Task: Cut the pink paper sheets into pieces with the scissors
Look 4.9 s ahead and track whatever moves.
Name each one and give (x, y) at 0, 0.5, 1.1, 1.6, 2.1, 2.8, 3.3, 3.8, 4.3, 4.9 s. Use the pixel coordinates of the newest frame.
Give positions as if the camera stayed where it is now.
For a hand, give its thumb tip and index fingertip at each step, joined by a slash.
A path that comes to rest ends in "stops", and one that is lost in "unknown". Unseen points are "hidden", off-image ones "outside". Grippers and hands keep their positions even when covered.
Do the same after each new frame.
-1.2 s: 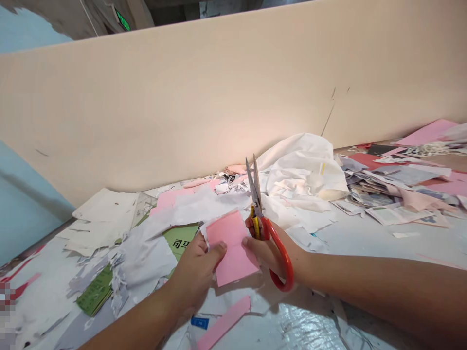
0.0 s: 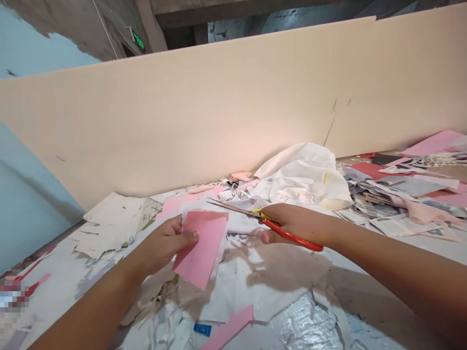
red and yellow scissors: (264, 218) (258, 221) (250, 246) (251, 245) (251, 244) (260, 221) (272, 209) (267, 217) (262, 225) (264, 226)
pink paper rectangle: (201, 246) (201, 227) (171, 202) (185, 209) (187, 209) (234, 264) (207, 248) (207, 260) stops
small white fabric piece: (219, 251) (221, 226) (191, 187) (203, 193) (205, 197) (261, 279) (253, 253) (238, 252) (234, 257) (224, 248)
left hand: (200, 234)/(203, 232) (199, 220)/(199, 217) (177, 202)/(167, 207) (184, 209)/(174, 220) (185, 207)/(175, 211) (236, 256)/(239, 241) (206, 227)/(207, 218) (231, 246)/(236, 234) (241, 261)/(244, 245) (225, 240)/(224, 233)
right hand: (261, 238)/(272, 232) (257, 222)/(259, 241) (252, 236)/(248, 277) (252, 237)/(247, 276) (250, 240)/(251, 273) (250, 249)/(257, 256) (255, 230)/(266, 228) unknown

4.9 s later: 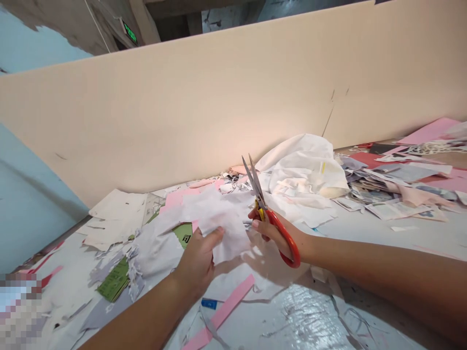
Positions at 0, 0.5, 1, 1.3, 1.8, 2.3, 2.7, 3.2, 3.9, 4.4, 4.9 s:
red and yellow scissors: (265, 212) (252, 226) stops
small white fabric piece: (228, 233) (198, 207) (197, 206) (198, 207) (196, 207) (194, 205) (194, 206) (198, 207) (199, 208) (198, 208) (203, 213)
left hand: (228, 226)/(227, 221) (209, 212)/(203, 202) (208, 213)/(202, 200) (209, 214)/(202, 201) (209, 210)/(198, 195) (206, 209)/(195, 195) (204, 209)/(194, 196) (208, 211)/(200, 197) (210, 215)/(202, 201) (210, 211)/(203, 204) (204, 208)/(205, 217)
right hand: (252, 221)/(252, 222) (244, 230)/(255, 246) (243, 233)/(254, 247) (243, 232)/(254, 245) (241, 236)/(257, 247) (242, 239)/(253, 248) (242, 237)/(254, 248) (246, 237)/(248, 244) (247, 234)/(263, 247) (243, 237)/(267, 248) (248, 236)/(249, 246)

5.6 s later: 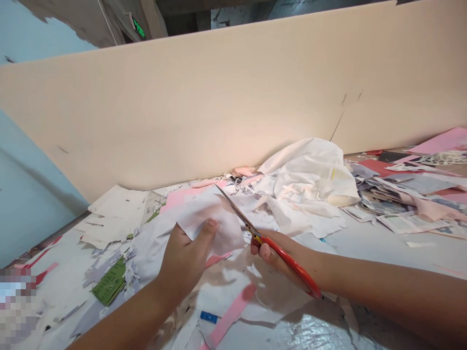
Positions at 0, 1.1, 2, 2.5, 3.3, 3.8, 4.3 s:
red and yellow scissors: (260, 237) (260, 236) (267, 215) (266, 218) (266, 217) (266, 218) (262, 228)
pink paper rectangle: (217, 259) (217, 259) (217, 259) (217, 259) (217, 259) (229, 264) (228, 276)
small white fabric piece: (212, 222) (216, 225) (220, 235) (212, 252) (210, 244) (202, 254) (206, 255)
left hand: (216, 218)/(211, 206) (223, 225)/(220, 217) (222, 232)/(225, 227) (211, 246)/(214, 239) (203, 233)/(205, 231) (195, 243)/(187, 247) (191, 244)/(191, 243)
right hand: (255, 247)/(256, 257) (257, 241)/(274, 259) (264, 209)/(266, 237) (260, 213)/(265, 239) (260, 216)/(264, 240) (259, 217)/(266, 241) (256, 251)/(261, 248)

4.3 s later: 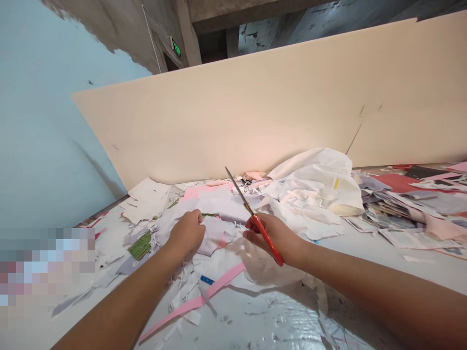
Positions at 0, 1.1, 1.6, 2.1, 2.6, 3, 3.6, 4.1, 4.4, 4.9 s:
red and yellow scissors: (254, 217) (263, 213) stops
pink paper rectangle: (221, 242) (246, 261) (258, 248) (227, 209) hidden hidden hidden hidden hidden hidden
small white fabric piece: (210, 236) (229, 243) (238, 238) (239, 232) (238, 233) (238, 232) (239, 245) (243, 253) (235, 233) (239, 244)
left hand: (200, 226)/(200, 225) (215, 223)/(211, 221) (236, 232)/(235, 228) (235, 231)/(233, 224) (235, 236)/(235, 224) (236, 234)/(235, 225) (222, 223)/(222, 229) (230, 228)/(228, 232) (220, 220)/(219, 224) (230, 231)/(231, 232)
right hand: (246, 233)/(252, 233) (243, 245)/(238, 226) (247, 225)/(248, 226) (244, 227)/(244, 223) (245, 221)/(249, 226) (246, 220)/(250, 224) (242, 229)/(247, 232) (243, 230)/(249, 235) (244, 230)/(248, 228) (253, 233)/(253, 230)

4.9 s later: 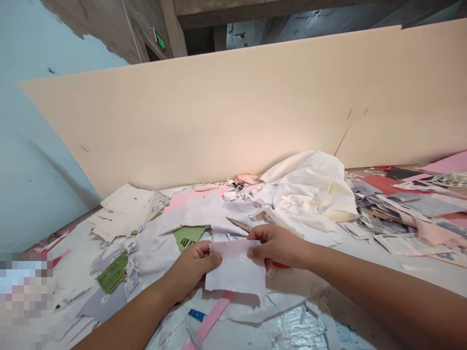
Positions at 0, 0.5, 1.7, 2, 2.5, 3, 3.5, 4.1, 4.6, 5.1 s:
red and yellow scissors: (254, 233) (254, 233) (263, 202) (263, 210) (258, 221) stops
small white fabric piece: (236, 268) (236, 264) (217, 232) (218, 231) (215, 230) (219, 234) (219, 233) (222, 236) stops
left hand: (224, 254)/(225, 253) (224, 257)/(223, 259) (212, 236)/(209, 232) (212, 237)/(212, 231) (209, 235)/(207, 231) (212, 237)/(212, 232) (211, 238)/(211, 231) (212, 238)/(213, 233) stops
right hand: (250, 253)/(250, 248) (249, 237)/(250, 237) (266, 218)/(271, 210) (260, 229)/(270, 218) (260, 243)/(266, 228) (261, 247)/(265, 230) (268, 263)/(259, 233) (260, 252)/(259, 239) (255, 238)/(259, 241) (253, 242)/(261, 241)

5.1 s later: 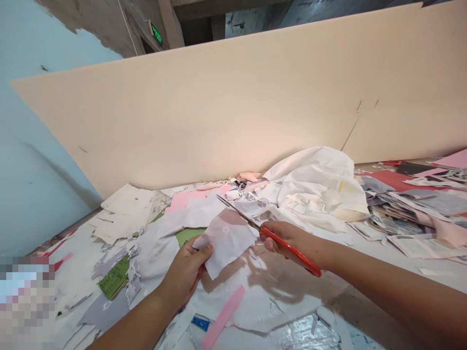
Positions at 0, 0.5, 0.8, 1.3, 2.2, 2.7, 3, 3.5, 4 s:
small white fabric piece: (227, 240) (225, 239) (224, 238) (224, 236) (238, 257) (238, 257) (234, 252) (239, 249) (242, 273)
left hand: (216, 243)/(215, 239) (215, 242)/(214, 240) (215, 241)/(213, 240) (215, 241)/(214, 239) (222, 248)/(226, 244) (227, 255)/(229, 244) (223, 252)/(224, 241) (215, 245)/(218, 245) (213, 240)/(240, 265)

